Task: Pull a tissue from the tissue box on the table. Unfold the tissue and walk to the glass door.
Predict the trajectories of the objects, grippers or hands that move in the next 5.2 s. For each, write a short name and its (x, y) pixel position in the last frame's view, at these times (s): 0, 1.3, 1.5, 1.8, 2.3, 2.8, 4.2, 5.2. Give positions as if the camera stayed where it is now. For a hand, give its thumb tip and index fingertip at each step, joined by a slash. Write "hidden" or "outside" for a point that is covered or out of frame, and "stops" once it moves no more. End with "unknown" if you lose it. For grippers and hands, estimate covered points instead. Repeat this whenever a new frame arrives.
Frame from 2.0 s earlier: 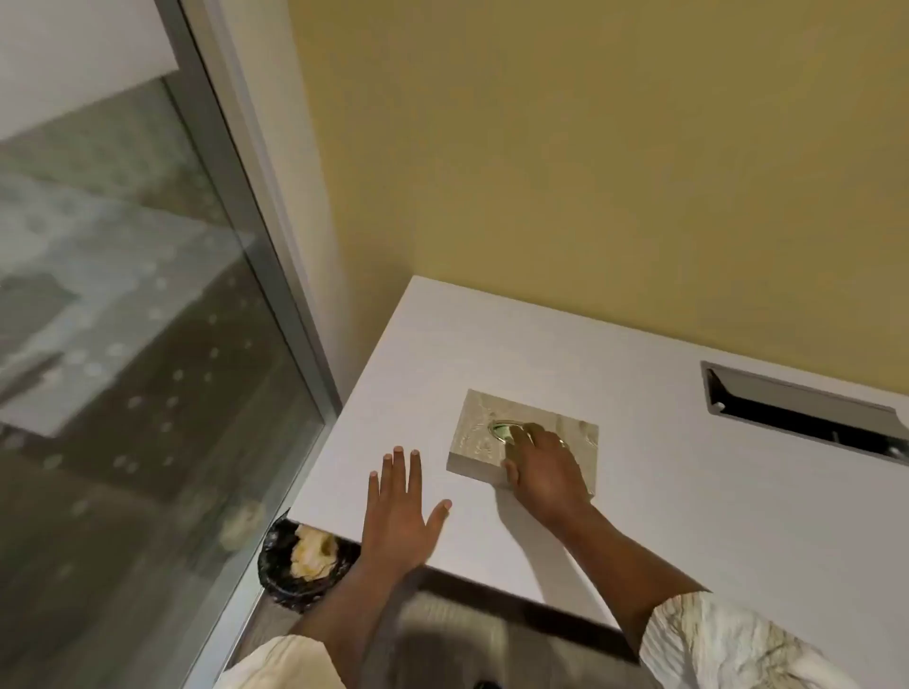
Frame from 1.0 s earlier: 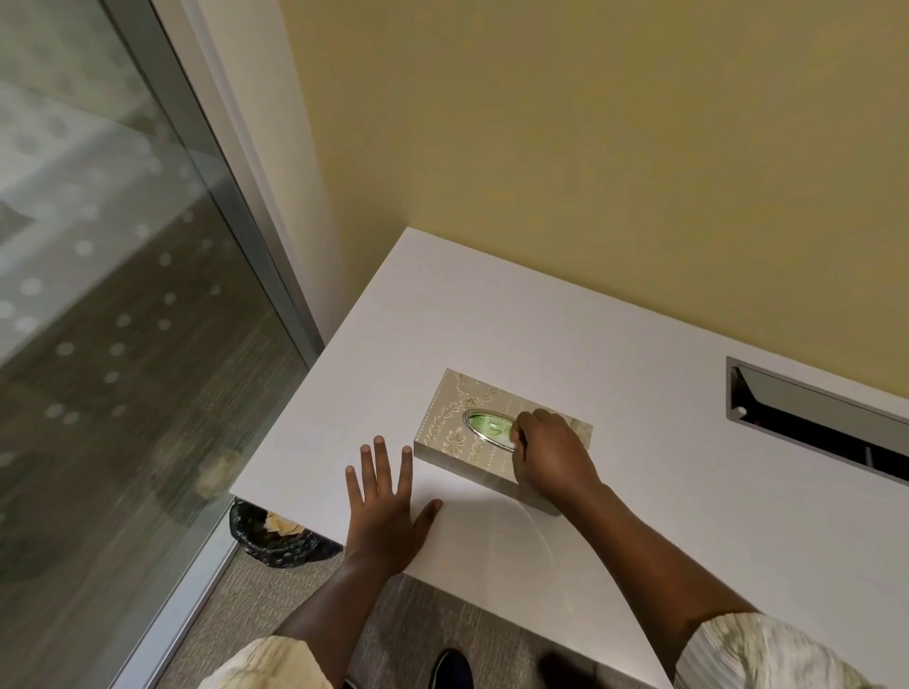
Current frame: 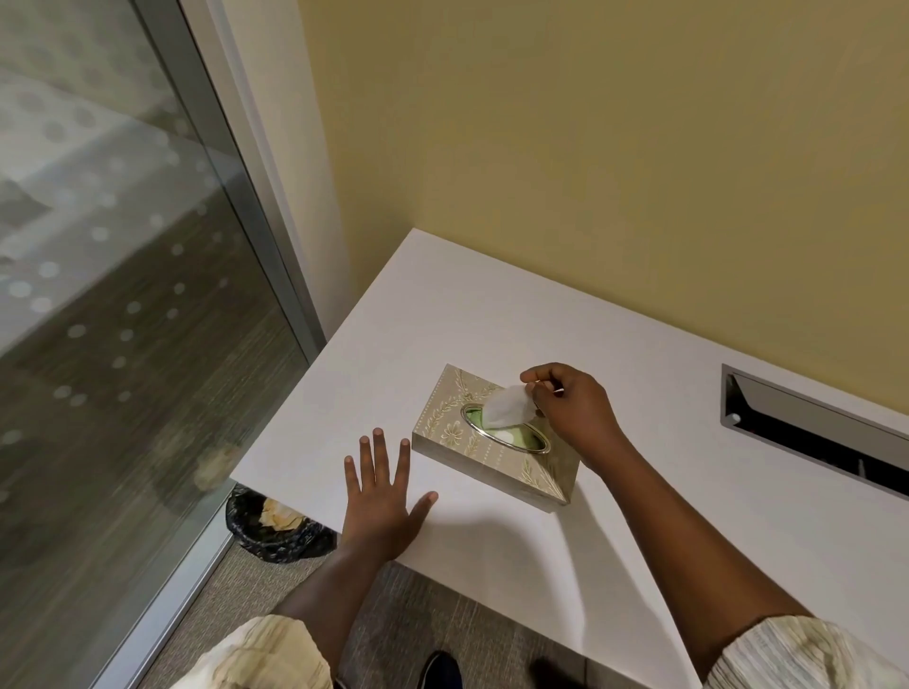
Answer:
white tissue: (508, 406) (375, 438) (300, 459) (158, 549) outside hidden hidden hidden
left hand: (431, 489)/(397, 437) (358, 414)/(365, 407) (280, 443)/(286, 437) (138, 519)/(146, 517) outside unknown
right hand: (537, 386)/(523, 379) (379, 416)/(386, 436) (327, 460)/(328, 466) (169, 537)/(180, 553) outside unknown

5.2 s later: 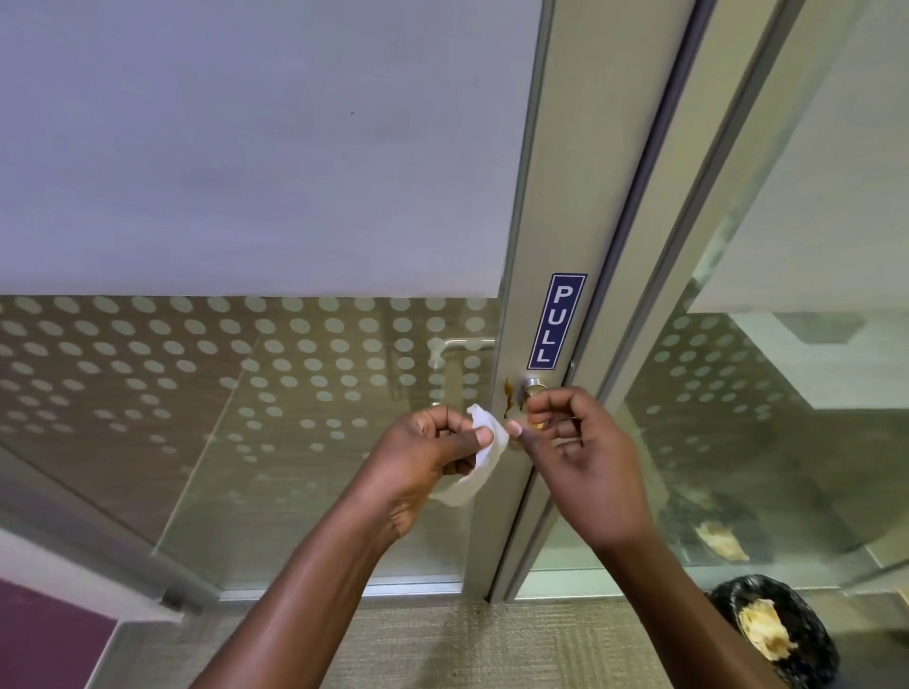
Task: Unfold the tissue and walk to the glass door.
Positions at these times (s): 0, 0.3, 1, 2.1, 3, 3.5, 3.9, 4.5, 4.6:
white tissue: (480, 455) (508, 487) (535, 460) (508, 460) (515, 419) (451, 432) (502, 429) (494, 436) (491, 442)
left hand: (491, 436)/(475, 441) (513, 452)/(496, 448) (550, 484)/(532, 453) (476, 408)/(487, 413) (420, 378)/(435, 380) (448, 377)/(455, 351) (471, 391)/(480, 368) (450, 393)/(443, 399) (445, 398)/(442, 403)
right hand: (511, 426)/(531, 401) (521, 427)/(506, 408) (528, 430)/(524, 438) (542, 441)/(540, 435) (592, 386)/(581, 385) (568, 379)/(563, 382) (516, 420)/(501, 387) (554, 383)/(547, 390) (548, 390)/(542, 396)

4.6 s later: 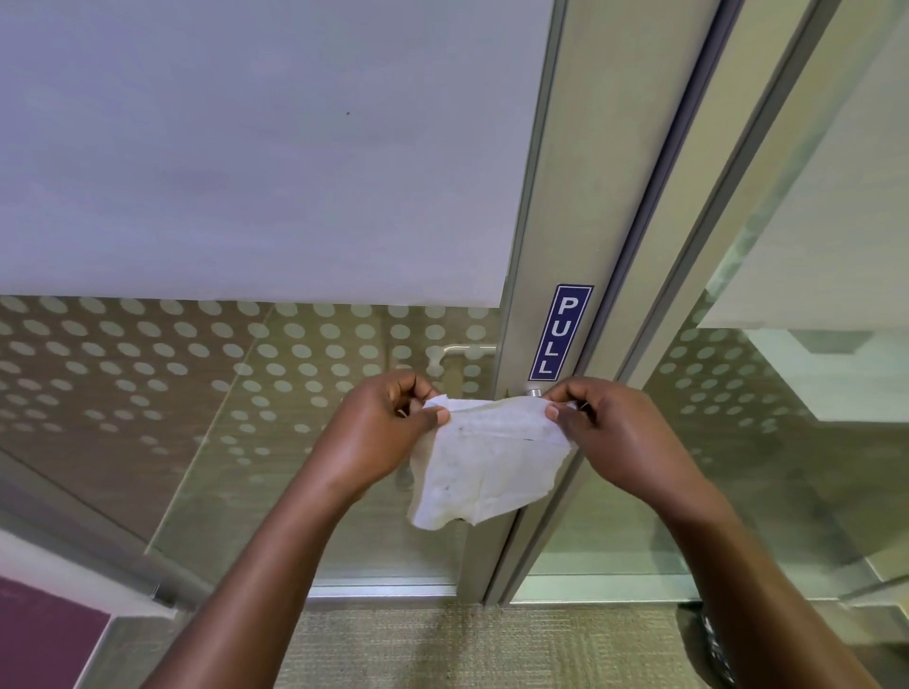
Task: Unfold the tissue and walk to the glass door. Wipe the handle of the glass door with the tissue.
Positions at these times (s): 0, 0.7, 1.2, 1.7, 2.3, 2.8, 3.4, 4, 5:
white tissue: (489, 457) (483, 457) (473, 441) (441, 443) (458, 453) (467, 462) (485, 433) (515, 442) (517, 458)
left hand: (442, 411)/(438, 416) (427, 406)/(431, 388) (470, 357)/(496, 319) (505, 331)/(548, 291) stops
right hand: (550, 404)/(543, 411) (520, 408)/(522, 401) (430, 435)/(453, 444) (447, 451)/(469, 449) (462, 463)/(474, 435) (450, 454)/(476, 446) (437, 450)/(470, 443) (422, 429)/(448, 438) (540, 463)/(521, 419)

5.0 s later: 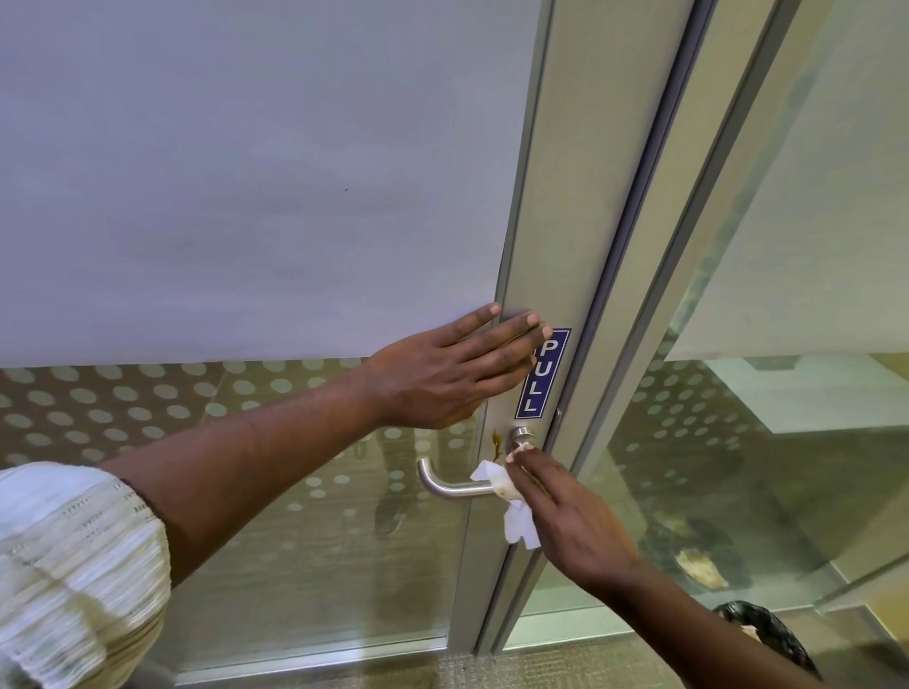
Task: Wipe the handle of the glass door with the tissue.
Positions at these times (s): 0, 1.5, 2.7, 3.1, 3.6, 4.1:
white tissue: (510, 497) (517, 477) (512, 450) (520, 454) (506, 465) (470, 478)
right hand: (532, 500)/(511, 457) (538, 482)/(524, 445) (533, 432)/(523, 426) (545, 447)/(532, 435) (518, 455)/(519, 450) (480, 466)/(478, 465)

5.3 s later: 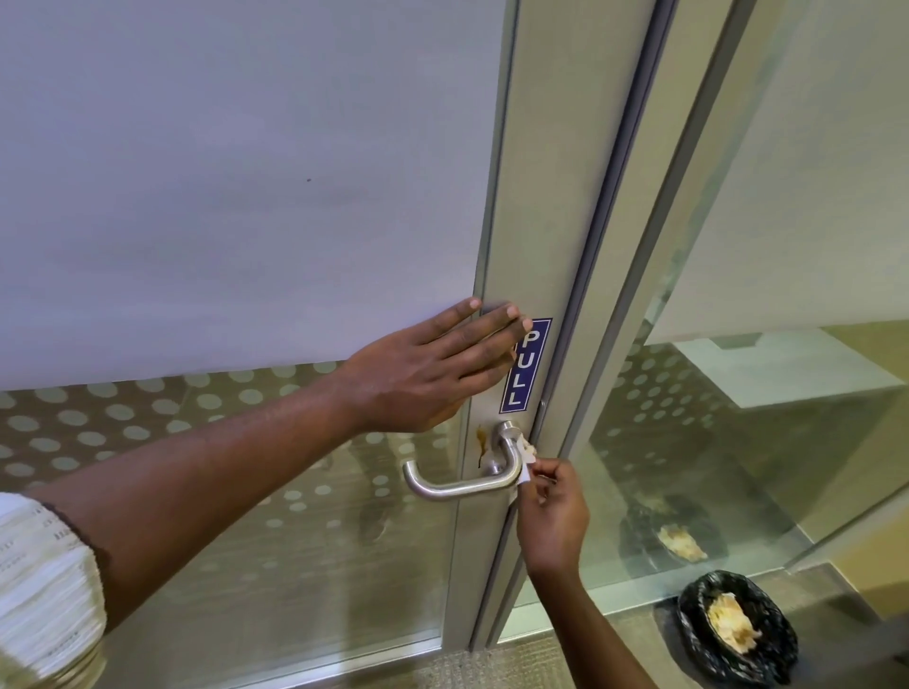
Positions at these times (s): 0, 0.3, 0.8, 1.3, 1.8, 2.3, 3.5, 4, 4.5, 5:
white tissue: (524, 460) (482, 465) (478, 471) (467, 449) (464, 470) (462, 473) (465, 467) (489, 463) (482, 460) (478, 445)
right hand: (524, 470)/(528, 466) (490, 488)/(491, 464) (456, 521)/(458, 491) (424, 508)/(463, 454) (421, 523)/(449, 485) (412, 524)/(442, 492) (436, 512)/(449, 474) (502, 475)/(505, 458) (487, 479)/(487, 459) (452, 506)/(478, 456)

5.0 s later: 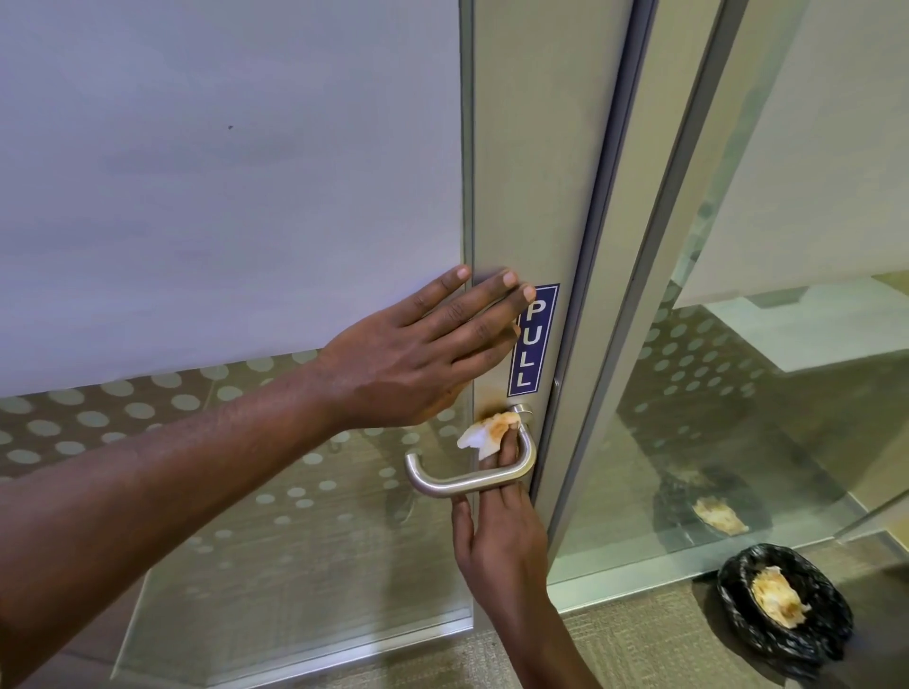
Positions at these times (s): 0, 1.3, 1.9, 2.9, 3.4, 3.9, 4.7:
white tissue: (487, 432) (485, 426) (499, 457) (504, 418) (537, 425) (502, 429) (537, 428)
right hand: (462, 500)/(488, 444) (430, 486)/(474, 428) (464, 514)/(485, 486) (521, 435)/(508, 413) (540, 429)/(538, 444) (508, 441)/(491, 427) (540, 443)/(550, 414)

